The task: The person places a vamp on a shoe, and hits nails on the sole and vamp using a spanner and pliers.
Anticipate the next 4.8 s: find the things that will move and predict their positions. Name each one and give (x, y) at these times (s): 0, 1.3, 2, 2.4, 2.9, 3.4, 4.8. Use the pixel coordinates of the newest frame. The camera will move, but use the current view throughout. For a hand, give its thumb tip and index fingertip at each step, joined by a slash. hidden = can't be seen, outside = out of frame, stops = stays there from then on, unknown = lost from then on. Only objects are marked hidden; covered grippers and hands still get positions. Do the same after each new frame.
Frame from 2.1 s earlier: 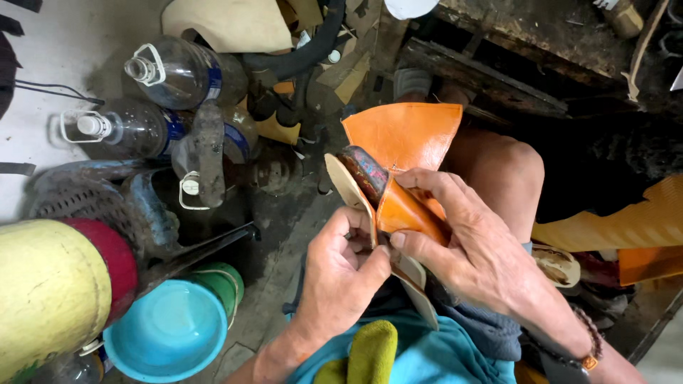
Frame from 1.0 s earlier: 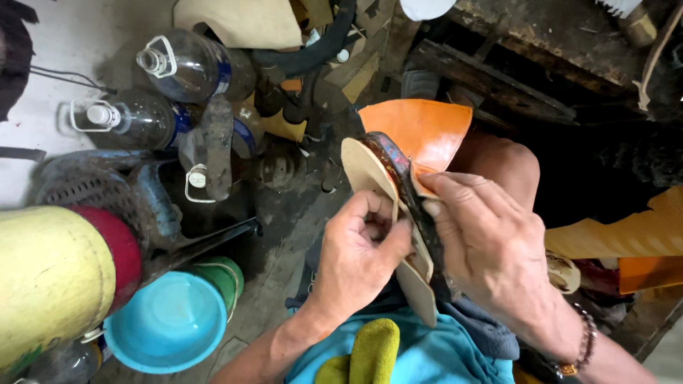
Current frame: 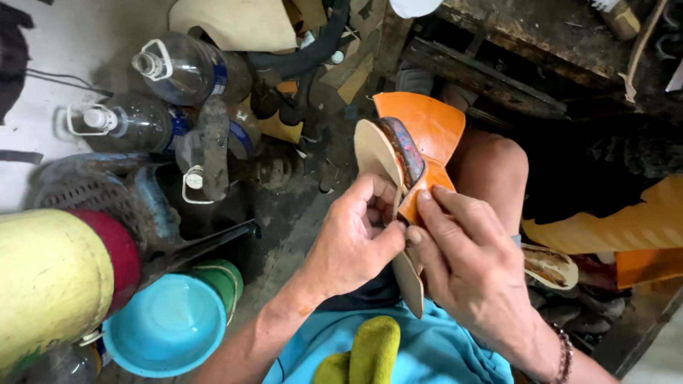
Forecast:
shoe last with beige sole and orange vamp: (411, 190) (415, 200) (415, 172) (446, 201) (483, 190) (507, 198) (503, 243)
metal cobbler's pliers: hidden hidden hidden hidden outside outside (468, 270)
left hand: (400, 226)/(396, 213) (390, 193)/(414, 145) (386, 197)/(427, 171) (378, 197)/(388, 164) (437, 209)/(441, 173) (461, 213)/(490, 184) (453, 209)/(459, 199)
right hand: (416, 232)/(421, 198) (414, 220)/(440, 195) (412, 210)/(419, 200) (681, 99)/outside outside (597, 304)/(574, 285) (457, 308)/(464, 326)

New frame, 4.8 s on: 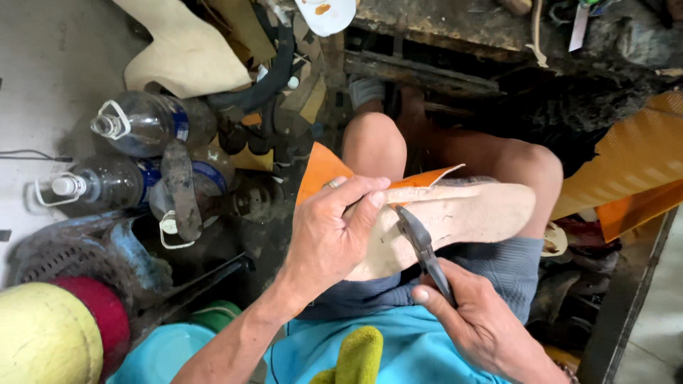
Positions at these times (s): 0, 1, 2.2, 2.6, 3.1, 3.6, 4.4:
shoe last with beige sole and orange vamp: (432, 215) (438, 210) (421, 204) (420, 208) (424, 211) (428, 210) (430, 208)
metal cobbler's pliers: (424, 251) (415, 241) (417, 309) (423, 323) (435, 325) (443, 314) (443, 324)
left hand: (380, 194)/(390, 185) (387, 188)/(394, 176) (401, 224)/(385, 194) (390, 232)/(381, 202) (392, 230)/(384, 202) (401, 241)/(386, 204) (403, 274)/(395, 228)
right hand: (419, 288)/(431, 306) (418, 275)/(425, 272) (422, 342)/(431, 340) (428, 358)/(436, 353) (441, 364)/(447, 368) (455, 350)/(477, 367) (454, 354)/(456, 358)

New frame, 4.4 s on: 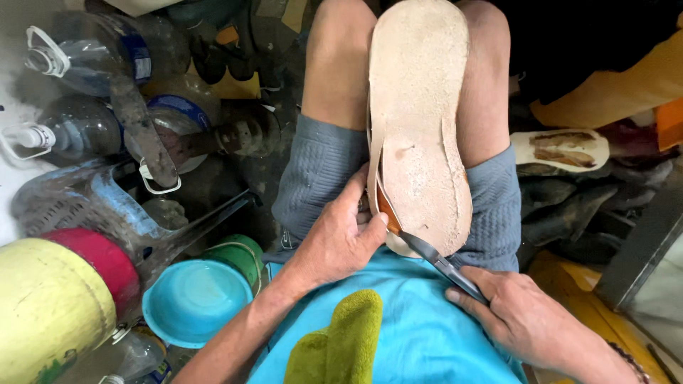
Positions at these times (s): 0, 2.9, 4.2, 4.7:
shoe last with beige sole and orange vamp: (419, 128) (420, 110) (417, 135) (417, 135)
left hand: (385, 215)/(378, 157) outside (379, 232)/(387, 230) (379, 229)/(384, 225)

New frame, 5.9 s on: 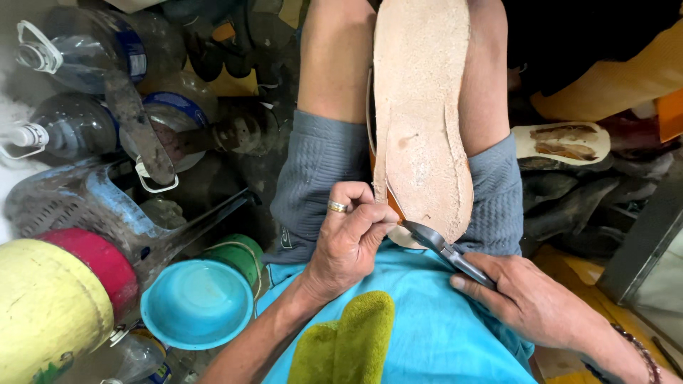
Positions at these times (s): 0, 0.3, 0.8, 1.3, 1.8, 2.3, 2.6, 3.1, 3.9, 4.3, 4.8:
metal cobbler's pliers: (446, 251) (447, 251) (504, 275) (420, 243) (470, 288) (453, 251) (552, 286) (490, 287) (531, 256) (527, 261) (417, 235)
left hand: (390, 220)/(395, 213) (389, 218)/(395, 215) (383, 215)/(387, 214) (379, 218)/(383, 219) (380, 216)/(387, 218) (376, 214)/(382, 213) (387, 224)/(383, 203) (387, 226)/(367, 177) (389, 227)/(351, 163) stops
right hand: (452, 283)/(458, 290) (452, 284)/(458, 292) (473, 311)/(471, 306) (429, 291)/(440, 286) (440, 303)/(434, 267) (439, 289)/(444, 293) (502, 320)/(481, 319) (461, 308)/(462, 301) (487, 305)/(504, 314) (462, 306)/(458, 310) (428, 280)/(445, 283)

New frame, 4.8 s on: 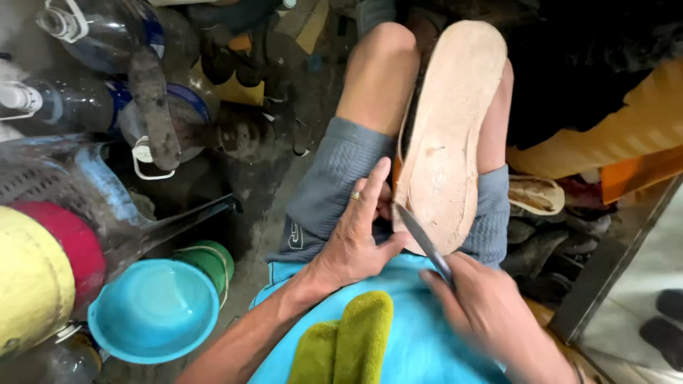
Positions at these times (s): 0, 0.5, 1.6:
shoe last with beige sole and orange vamp: (448, 137) (441, 140) (422, 142)
metal cobbler's pliers: (425, 243) (514, 231) (652, 127)
left hand: (404, 234)/(381, 165) (429, 197)/(396, 170) (425, 193)/(446, 174)
right hand: (433, 285)/(446, 289) (493, 257)/(474, 277) (534, 194)/(588, 206)

